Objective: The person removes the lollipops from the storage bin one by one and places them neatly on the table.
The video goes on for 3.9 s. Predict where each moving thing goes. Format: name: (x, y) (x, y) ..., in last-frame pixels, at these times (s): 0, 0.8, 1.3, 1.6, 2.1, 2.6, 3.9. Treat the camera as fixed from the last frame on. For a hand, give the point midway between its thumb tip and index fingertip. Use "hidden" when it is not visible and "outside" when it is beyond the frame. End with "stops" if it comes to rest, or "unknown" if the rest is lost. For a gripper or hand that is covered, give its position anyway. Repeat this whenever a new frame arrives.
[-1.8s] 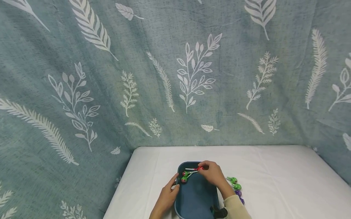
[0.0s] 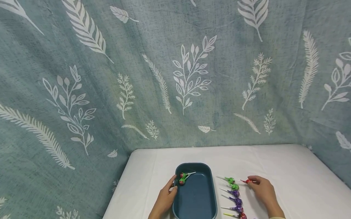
right hand: (250, 177) (252, 179) (253, 178) (254, 176) (242, 168) (224, 163) (190, 164)

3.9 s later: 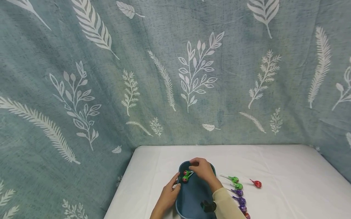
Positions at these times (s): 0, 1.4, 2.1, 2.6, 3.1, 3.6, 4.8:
green lollipop: (186, 178) hidden (191, 179) (194, 178) (195, 176) (196, 174) (218, 170)
right hand: (193, 163) (190, 179) (195, 179) (199, 179) (200, 176) (201, 172) (221, 166)

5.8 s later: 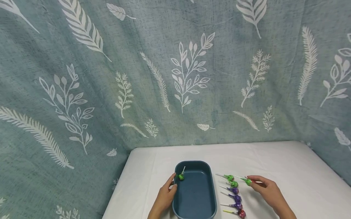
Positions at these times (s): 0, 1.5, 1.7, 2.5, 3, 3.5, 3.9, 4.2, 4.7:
green lollipop: (248, 181) (254, 191) stops
right hand: (248, 176) (256, 180) (249, 175) (215, 162) (200, 161) (194, 160) (190, 163) (190, 166) (186, 173)

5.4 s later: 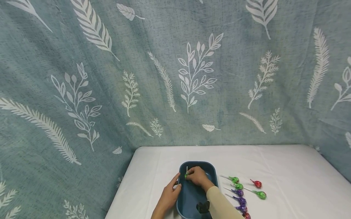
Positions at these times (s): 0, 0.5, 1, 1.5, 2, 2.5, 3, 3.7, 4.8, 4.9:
green lollipop: (187, 176) (187, 175) (188, 173) (193, 171) (196, 167) (203, 166) (215, 168) (244, 182) (265, 199) (265, 201)
right hand: (190, 174) (191, 173) (192, 171) (195, 168) (198, 165) (205, 163) (216, 164) (242, 177) (264, 196) (264, 197)

